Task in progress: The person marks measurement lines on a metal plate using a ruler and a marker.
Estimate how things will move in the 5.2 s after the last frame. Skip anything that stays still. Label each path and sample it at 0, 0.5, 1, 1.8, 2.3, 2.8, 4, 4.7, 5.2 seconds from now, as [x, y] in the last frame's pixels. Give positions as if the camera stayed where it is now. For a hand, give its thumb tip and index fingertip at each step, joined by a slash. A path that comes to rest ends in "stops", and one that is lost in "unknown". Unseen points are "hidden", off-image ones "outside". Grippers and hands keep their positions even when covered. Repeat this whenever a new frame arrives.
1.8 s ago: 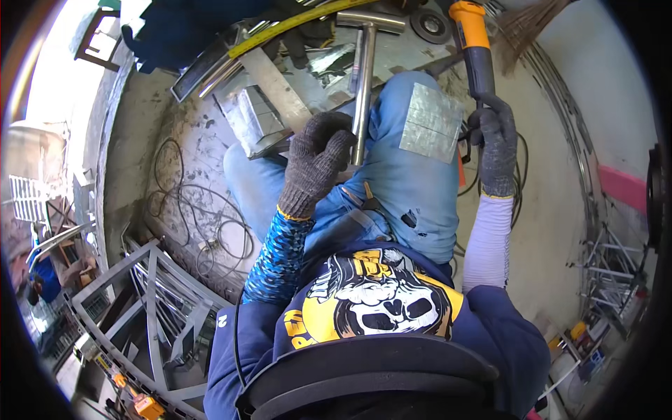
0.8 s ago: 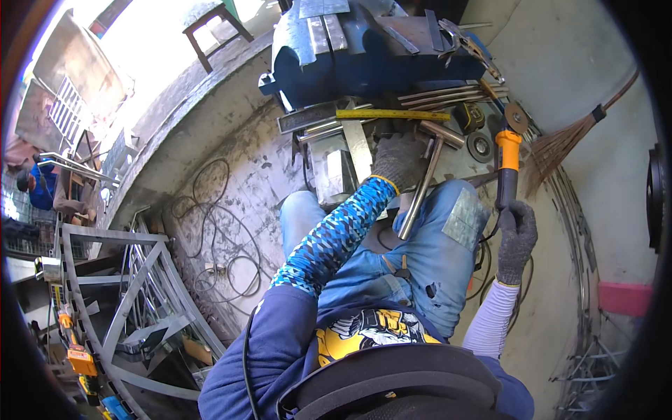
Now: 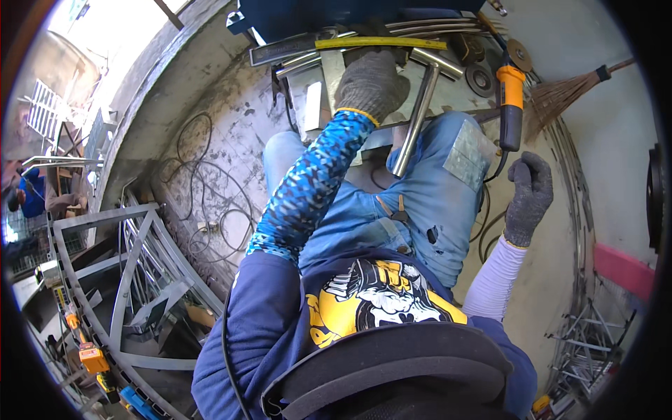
steel try square ruler: [332, 65] [332, 65] [332, 65] [336, 76] [332, 97] [432, 177] [432, 197] [435, 196] [436, 202]
white marker pen: hidden [515, 133] [493, 125] [501, 163] [508, 175] [514, 190] [544, 218] [525, 217] [543, 230]
square metal plate: [469, 153] [469, 153] [469, 153] [470, 164] [466, 173] stops
left hand: [402, 78]/[393, 67] [439, 114]/[440, 99] [281, 37]/[266, 29] [274, 59]/[263, 36] [233, 99]/[220, 84] [373, 213]/[354, 205] [394, 208]/[400, 201] [407, 193]/[407, 173] [407, 199]/[407, 186]
right hand: [519, 165]/[524, 153] [492, 146]/[488, 131] [479, 140]/[487, 117] [481, 169]/[489, 150] [483, 178]/[484, 175] [518, 197]/[487, 178] [559, 219]/[535, 193] [511, 197]/[515, 189] [526, 203]/[520, 196]

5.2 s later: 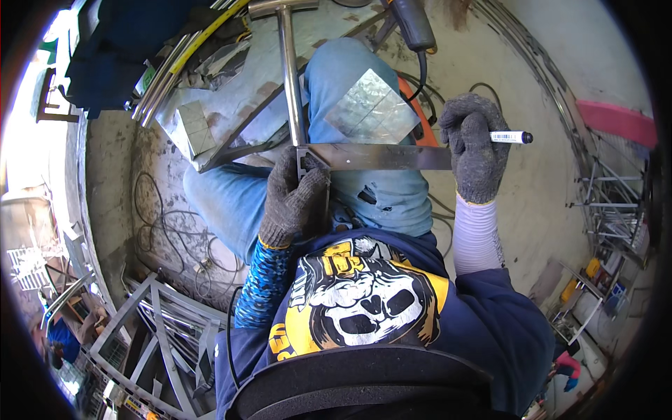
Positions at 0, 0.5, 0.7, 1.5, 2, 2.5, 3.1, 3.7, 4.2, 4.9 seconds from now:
steel try square ruler: [357, 156] [357, 153] [359, 155] [359, 156] [359, 156] [356, 159] [350, 117] [349, 112] [348, 117] [336, 118]
white marker pen: [506, 138] [477, 134] [460, 131] [449, 191] [549, 168] [446, 175] [447, 123] [429, 137] [426, 140] [404, 128]
square metal plate: [373, 109] [373, 109] [373, 109] [373, 109] [373, 109] [373, 109] [369, 116] [371, 114] [371, 116] [360, 114]
marker cap: hidden [443, 140] [423, 142] [403, 213] [261, 199] hidden hidden hidden hidden hidden
left hand: [322, 171]/[317, 156] [331, 164]/[314, 152] [335, 165]/[318, 151] [397, 236]/[388, 224] [262, 211]/[269, 207] [283, 190]/[290, 188] [321, 136]/[312, 131] [315, 119]/[311, 113] [317, 128]/[309, 121] [312, 137]/[305, 128]
right hand: [466, 112]/[455, 105] [524, 123]/[452, 91] [502, 119]/[433, 105] [450, 192]/[416, 198] [591, 180]/[561, 177] [417, 168]/[434, 153] [409, 114]/[427, 96] [395, 136]/[398, 102] [395, 158]/[400, 108] [371, 159]/[381, 94]

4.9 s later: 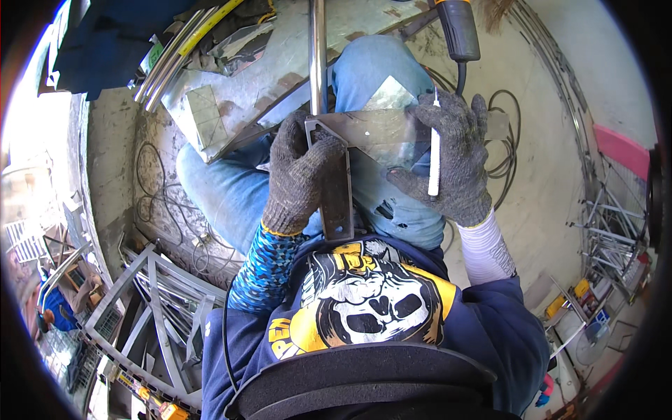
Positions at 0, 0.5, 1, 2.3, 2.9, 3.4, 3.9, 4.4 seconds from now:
white marker pen: [435, 149] [431, 154] [432, 156] [420, 157] [435, 162] [434, 158] [478, 174] [485, 147]
left hand: [335, 142]/[327, 130] [330, 136]/[325, 124] [324, 135]/[320, 125] [346, 135]/[335, 92] [354, 134]/[334, 126] [348, 121]/[350, 109] stops
right hand: [394, 173]/[418, 110] [394, 172]/[418, 116] [393, 173]/[417, 118] [391, 169]/[406, 125] [408, 150]/[412, 127] [408, 137]/[408, 123] [434, 137]/[434, 121] [456, 118]/[462, 106]

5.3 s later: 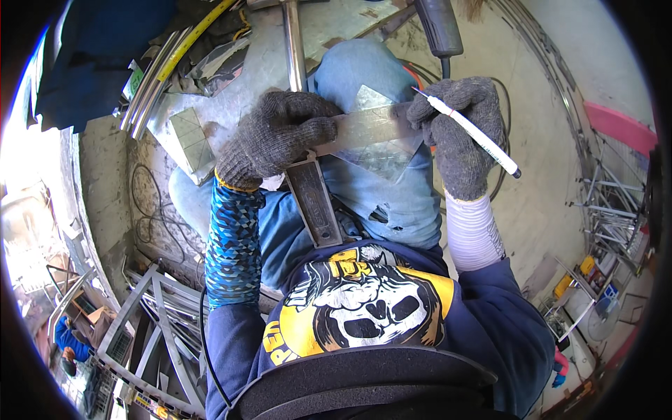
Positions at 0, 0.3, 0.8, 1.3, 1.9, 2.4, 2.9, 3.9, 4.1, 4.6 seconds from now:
white marker pen: [472, 133] [475, 136] [474, 141] [474, 144] [471, 162] [467, 139] [465, 137] [462, 131] stops
left hand: [330, 129]/[333, 121] [332, 132]/[334, 122] [331, 136]/[336, 123] [332, 135]/[338, 125] [331, 150]/[330, 140] [330, 137]/[335, 126] stops
right hand: [436, 107]/[446, 102] [443, 112]/[451, 105] [440, 120]/[450, 110] [440, 123]/[452, 114] [440, 141]/[451, 134] [429, 115]/[443, 109] [423, 116]/[440, 105] [417, 115]/[435, 100] unknown

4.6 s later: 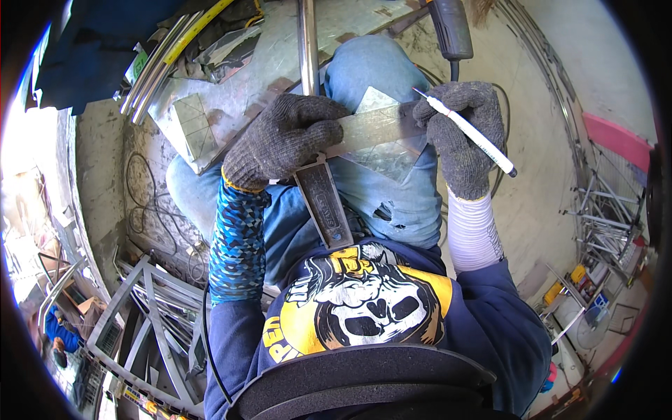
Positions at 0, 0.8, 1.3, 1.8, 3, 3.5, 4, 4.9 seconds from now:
white marker pen: [469, 133] [464, 116] [463, 107] [463, 107] [461, 116] [456, 101] [421, 92] [428, 96]
right hand: [427, 114]/[446, 101] [419, 106]/[432, 89] [417, 103]/[426, 83] [414, 100]/[425, 82] [415, 102]/[425, 88] [415, 96]/[420, 73] [391, 113]/[383, 90] [396, 110]/[395, 99]

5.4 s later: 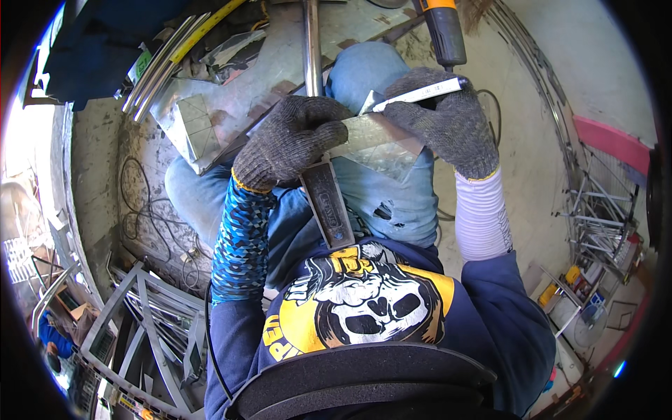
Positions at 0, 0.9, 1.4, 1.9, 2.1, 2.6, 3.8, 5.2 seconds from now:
white marker pen: [420, 94] [442, 96] [466, 109] [443, 154] [448, 149] [453, 98] [428, 90] [468, 94]
right hand: [390, 116]/[384, 101] [407, 114]/[404, 106] [433, 99]/[441, 89] [413, 135]/[424, 126] [419, 128]/[427, 121] [420, 102]/[425, 90] [396, 107]/[402, 96] [431, 99]/[437, 84]

